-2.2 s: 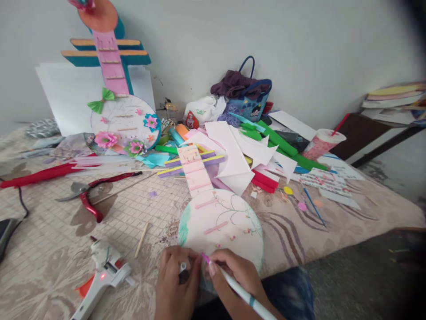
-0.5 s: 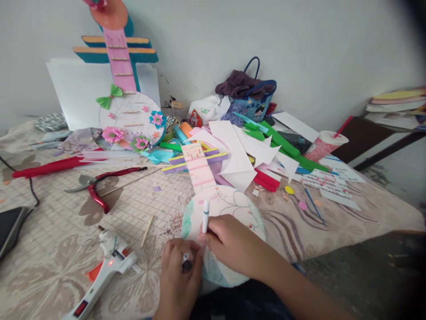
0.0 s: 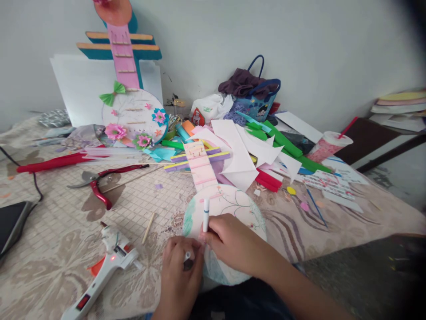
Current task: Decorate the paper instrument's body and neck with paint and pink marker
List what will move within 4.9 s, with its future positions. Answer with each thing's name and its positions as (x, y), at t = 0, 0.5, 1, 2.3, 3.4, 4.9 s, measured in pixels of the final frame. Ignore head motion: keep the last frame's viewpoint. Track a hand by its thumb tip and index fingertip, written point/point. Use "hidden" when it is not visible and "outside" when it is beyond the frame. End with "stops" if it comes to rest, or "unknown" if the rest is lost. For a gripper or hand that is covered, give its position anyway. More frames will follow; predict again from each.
white marker with pink tip: (206, 218) (208, 217) (205, 220) (206, 224) (260, 276) (240, 273)
right hand: (205, 234)/(210, 244) (207, 235)/(211, 247) (205, 236)/(210, 248) (205, 238)/(208, 249) (231, 260)/(223, 252) (220, 260)/(213, 255)

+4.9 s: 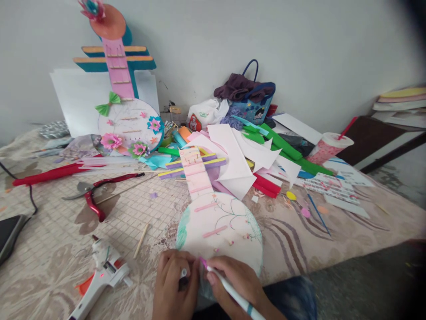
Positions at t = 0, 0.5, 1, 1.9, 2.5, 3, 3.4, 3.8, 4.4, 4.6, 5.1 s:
white marker with pink tip: (234, 293) (266, 283) (266, 283) (266, 285) (270, 283) (273, 277) (274, 273) (274, 269) (283, 282) (287, 282) (287, 282)
right hand: (214, 277)/(206, 272) (247, 263)/(243, 254) (246, 262)/(240, 254) (247, 265)/(241, 254) (246, 257)/(239, 251) (247, 251)/(240, 251) (249, 249)/(240, 252) (249, 247)/(241, 251) (265, 256)/(259, 250) (264, 252)/(258, 247) (261, 256)/(254, 250)

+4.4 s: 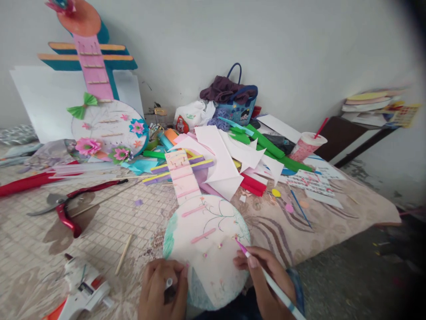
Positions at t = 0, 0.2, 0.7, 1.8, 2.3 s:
white marker with pink tip: (270, 280) (273, 279) (273, 280) (275, 272) (274, 250)
right hand: (252, 256)/(247, 250) (251, 252)/(246, 247) (249, 256)/(243, 250) (250, 247)/(243, 248) (256, 234)/(247, 244)

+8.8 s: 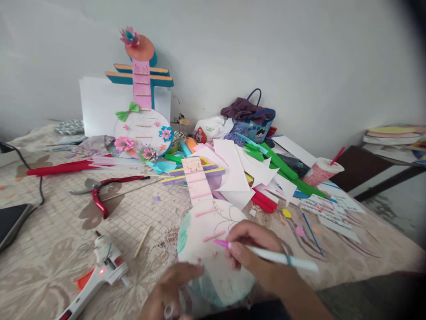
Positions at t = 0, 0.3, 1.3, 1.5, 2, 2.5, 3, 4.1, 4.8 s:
white marker with pink tip: (265, 254) (216, 222) (200, 221) (196, 221) (184, 227) (182, 224) (183, 224) (190, 197) (181, 197)
right hand: (227, 247)/(226, 249) (205, 240)/(205, 242) (202, 242)/(201, 242) (200, 243)/(200, 243) (194, 246)/(193, 244) (193, 243)/(193, 243) (194, 245)/(195, 245) (192, 217)/(193, 216) (188, 216)/(183, 210)

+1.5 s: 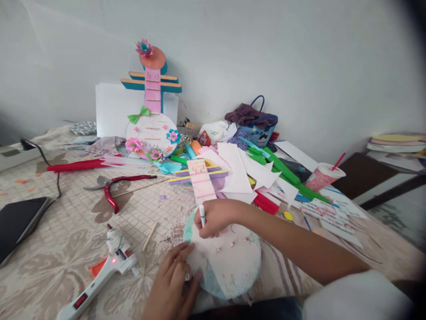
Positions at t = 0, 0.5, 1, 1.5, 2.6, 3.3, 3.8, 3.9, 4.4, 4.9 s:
white marker with pink tip: (202, 216) (191, 222) (189, 219) (190, 219) (197, 195) (188, 194) stops
right hand: (207, 237)/(206, 237) (201, 239)/(199, 238) (200, 237)/(199, 237) (200, 238)/(201, 239) (198, 213)/(199, 212) (195, 213)/(189, 207) (194, 213)/(191, 209) (195, 213)/(194, 212) (196, 212)/(200, 213) (196, 212)/(194, 212)

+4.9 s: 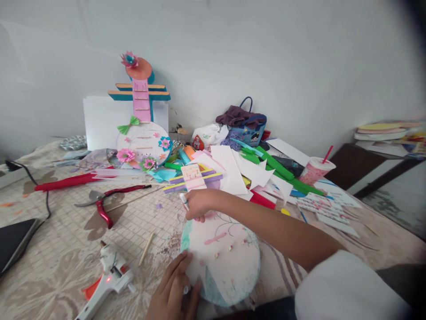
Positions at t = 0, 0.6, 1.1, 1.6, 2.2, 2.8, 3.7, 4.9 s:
white marker with pink tip: (184, 202) (199, 192) (229, 188) (230, 192) (226, 198) stops
right hand: (192, 220)/(189, 219) (194, 208)/(197, 208) (219, 190)/(220, 194) (220, 191)/(220, 196) (216, 197)/(217, 203) (215, 196)/(216, 204) stops

